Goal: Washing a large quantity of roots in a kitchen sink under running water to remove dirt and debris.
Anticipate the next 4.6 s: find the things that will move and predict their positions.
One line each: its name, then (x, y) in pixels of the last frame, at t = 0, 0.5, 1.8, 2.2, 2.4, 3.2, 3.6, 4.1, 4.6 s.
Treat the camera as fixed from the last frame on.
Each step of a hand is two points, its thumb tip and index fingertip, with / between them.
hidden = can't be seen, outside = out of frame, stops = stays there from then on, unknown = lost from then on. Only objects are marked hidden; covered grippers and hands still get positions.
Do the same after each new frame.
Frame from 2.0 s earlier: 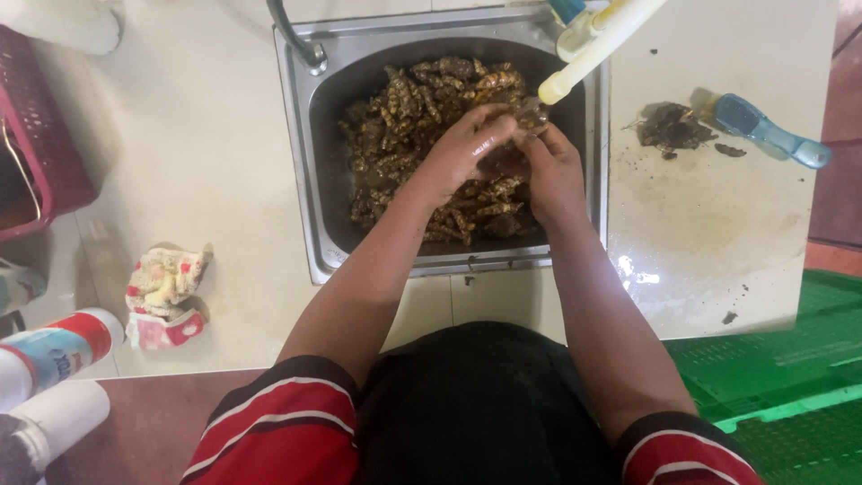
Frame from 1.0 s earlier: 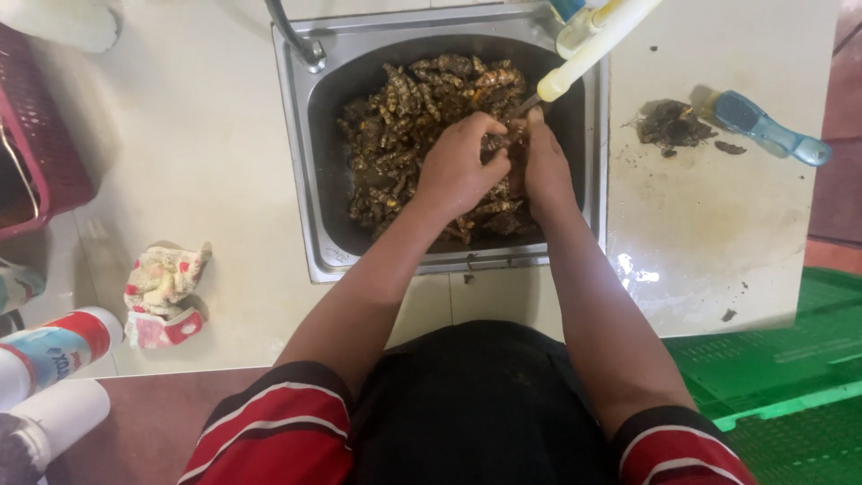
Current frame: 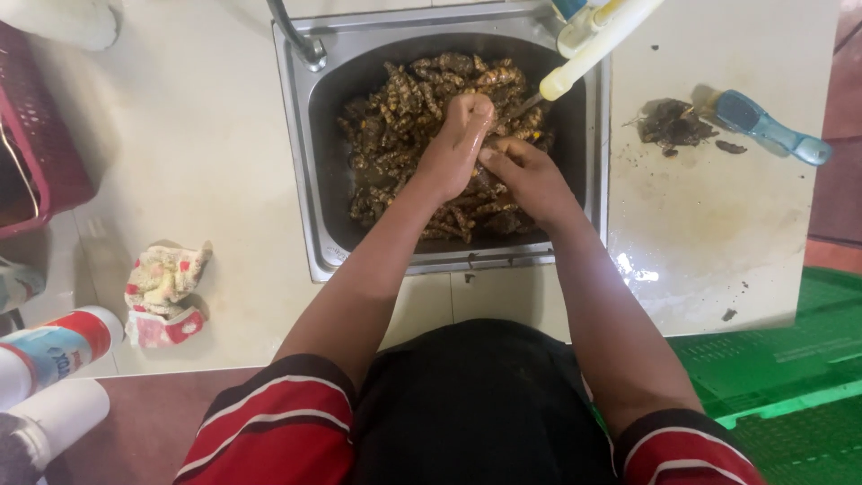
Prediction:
dark muddy turmeric clump: (490, 145) (490, 139) (490, 145) (504, 136) (501, 130) (529, 133) (528, 128) hidden hidden
left hand: (480, 100)/(482, 98) (471, 111)/(472, 115) (489, 109)/(483, 137) (505, 105)/(508, 140) (489, 111)/(495, 139) (530, 89)/(547, 110) (508, 115)/(522, 102) (463, 218)/(464, 199) (511, 109)/(526, 114)
right hand: (480, 153)/(482, 156) (486, 152)/(492, 155) (500, 153)/(512, 121) (491, 124)/(518, 124) (510, 100)/(520, 122) (556, 98)/(523, 105) (532, 92)/(522, 89) (518, 138)/(511, 125) (530, 107)/(520, 126)

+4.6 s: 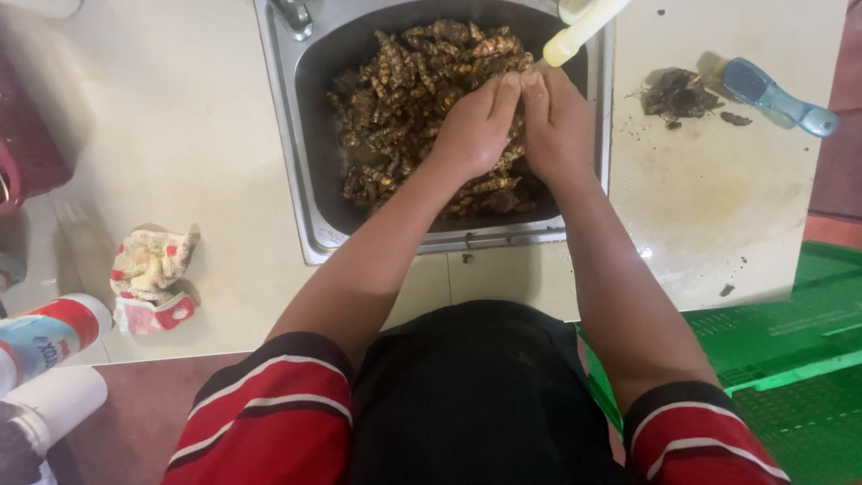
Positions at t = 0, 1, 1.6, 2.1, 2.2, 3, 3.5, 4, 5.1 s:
left hand: (513, 78)/(528, 85) (524, 130)/(526, 114) (396, 175)/(394, 154) (442, 160)/(422, 140) (441, 157)/(422, 140) (509, 71)/(508, 79) (499, 56)/(508, 62) (490, 64)/(514, 93) (520, 95)/(504, 86)
right hand: (533, 77)/(522, 97) (434, 176)/(452, 135) (507, 154)/(545, 135) (474, 165)/(502, 138) (479, 160)/(506, 126) (522, 86)/(526, 76) (534, 92)/(524, 84) (506, 120)/(502, 134) (524, 104)/(501, 126)

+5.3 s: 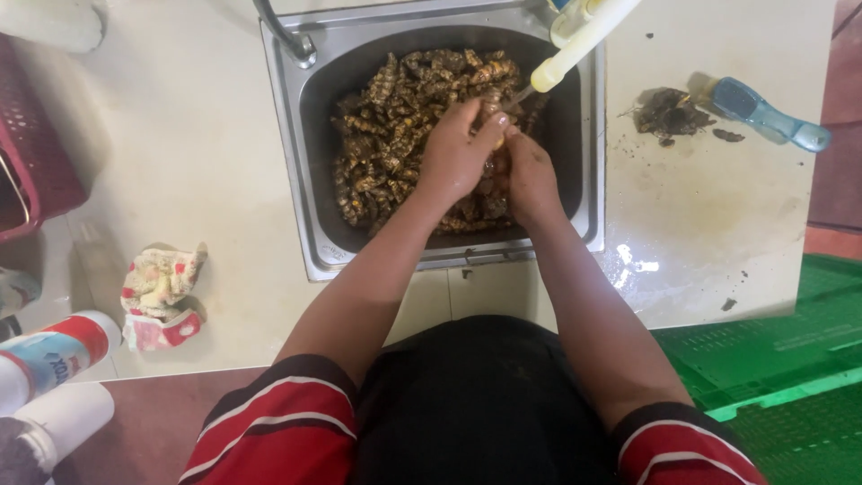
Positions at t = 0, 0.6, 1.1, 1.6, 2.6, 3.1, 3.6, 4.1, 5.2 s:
long ridged orange turmeric root: (493, 119) (457, 135) (421, 122) stops
dark knobby turmeric root with yellow tips: hidden hidden hidden hidden (511, 117) (499, 136) (505, 127) (503, 129) (505, 139)
small dark and yellow root scrap: hidden hidden hidden hidden hidden (566, 135) (651, 141) (643, 144) (643, 144)
left hand: (504, 113)/(491, 102) (455, 122)/(441, 82) (442, 208)/(438, 185) (436, 164)/(438, 153) (513, 100)/(509, 103) (501, 95)/(509, 133) (502, 84)/(508, 104) (514, 99)/(510, 115) (493, 114)/(504, 153)
right hand: (511, 130)/(496, 152) (538, 162)/(530, 144) (529, 189)/(523, 178) (470, 153)/(483, 144) (516, 120)/(515, 151) (571, 125)/(558, 140) (656, 133)/(662, 115) (489, 148)/(510, 155) (503, 154)/(509, 166)

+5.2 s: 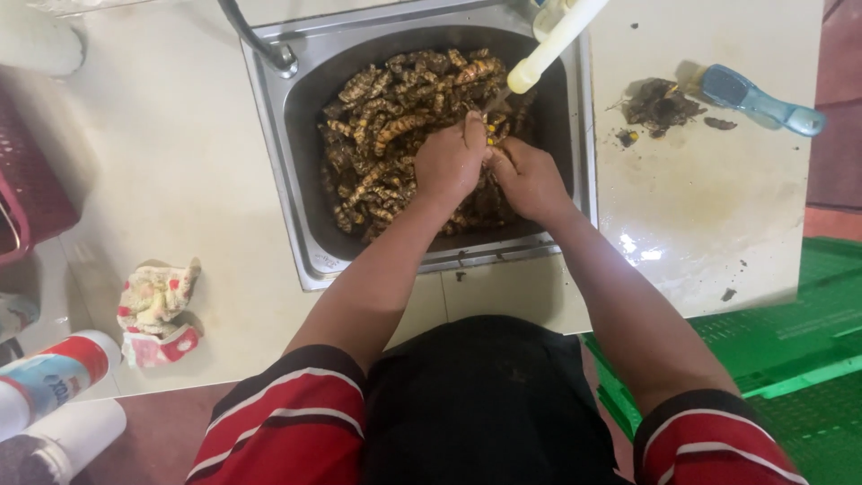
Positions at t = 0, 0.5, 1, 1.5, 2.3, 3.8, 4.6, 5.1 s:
dark knobby turmeric root with yellow tips: (489, 137) (466, 139) (483, 128) (493, 128) (486, 139) (497, 116) stops
left hand: (474, 112)/(489, 151) (465, 102)/(474, 136) (493, 81)/(480, 103) (492, 93)/(483, 101) (466, 111)/(463, 122) (498, 83)/(507, 117) (500, 94)/(489, 110) (512, 78)/(508, 107)
right hand: (488, 152)/(496, 163) (499, 144)/(504, 137) (500, 122)/(510, 129) (474, 145)/(484, 123) (482, 144)/(486, 129) (527, 136)/(523, 104) (521, 115)/(508, 128) (509, 102)/(499, 113)

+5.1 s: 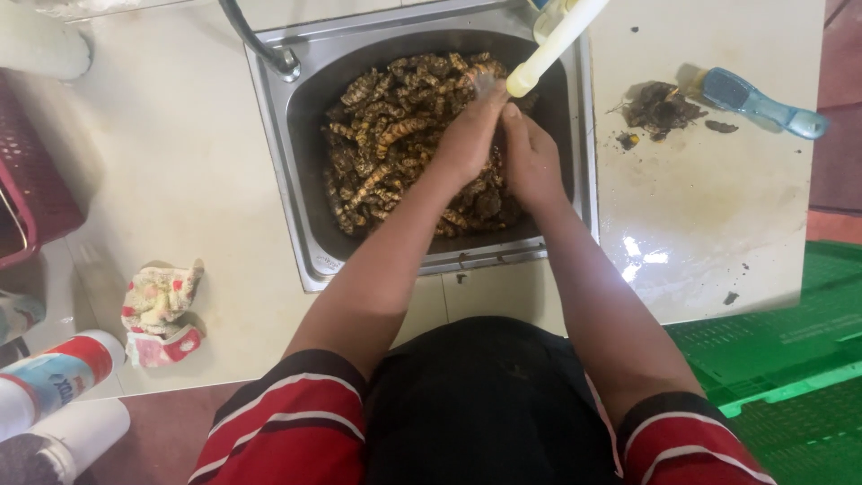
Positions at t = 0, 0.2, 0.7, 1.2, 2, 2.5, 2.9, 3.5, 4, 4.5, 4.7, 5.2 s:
dark knobby turmeric root with yellow tips: (500, 121) (495, 123) (489, 129) (489, 120) (480, 146) (480, 156) (494, 142) (501, 134) hidden hidden hidden hidden
small brown turmeric root: hidden hidden hidden hidden hidden hidden hidden hidden hidden hidden (471, 123) (501, 99)
left hand: (514, 83)/(511, 112) (503, 98)/(509, 113) (486, 101)/(499, 121) (478, 96)/(499, 103) (469, 128)/(486, 136) (478, 136)/(479, 154) (502, 94)/(509, 125) (503, 80)/(505, 123) (443, 110)/(439, 119) (431, 173)/(429, 180) (466, 125)/(471, 112) (502, 80)/(506, 81)
right hand: (511, 107)/(501, 117) (505, 110)/(487, 133) (525, 112)/(501, 132) (675, 127)/(712, 109) (489, 121)/(484, 167) (495, 144)/(493, 170) (526, 132)/(514, 143) (476, 167)/(478, 175) (478, 172)/(466, 169) (475, 110)/(458, 101) (497, 100)/(479, 97) (514, 102)/(512, 131)

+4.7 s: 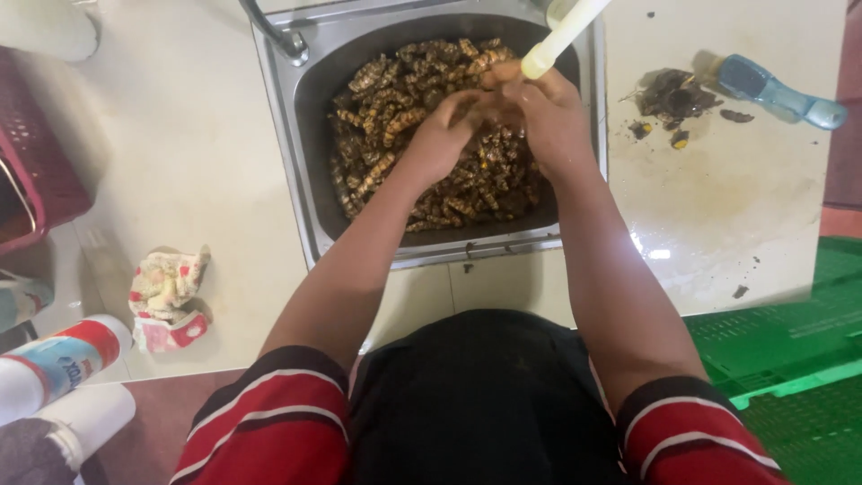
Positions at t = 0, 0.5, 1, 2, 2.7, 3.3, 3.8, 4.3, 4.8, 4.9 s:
small brown turmeric root: (482, 108) (513, 83) (509, 93) (441, 109) hidden hidden hidden hidden hidden hidden
ridged tan turmeric root: hidden hidden hidden hidden (474, 157) (507, 97) (498, 100) (496, 109) (413, 96) (424, 86)
left hand: (477, 110)/(481, 98) (515, 63)/(518, 65) (504, 75)/(521, 81) (449, 98)/(443, 100) (465, 162)/(474, 156) (511, 99)/(507, 102) (515, 110)/(501, 85) (490, 120)/(504, 110) (426, 93)/(428, 86) (435, 88)/(437, 78)
right hand: (509, 84)/(491, 81) (527, 85)/(524, 116) (512, 99)/(512, 118) (455, 177)/(464, 165) (480, 174)/(485, 161) (526, 87)/(514, 114) (520, 72)/(507, 105) (515, 84)/(506, 71) (493, 77)/(512, 70) (482, 97)/(491, 90)

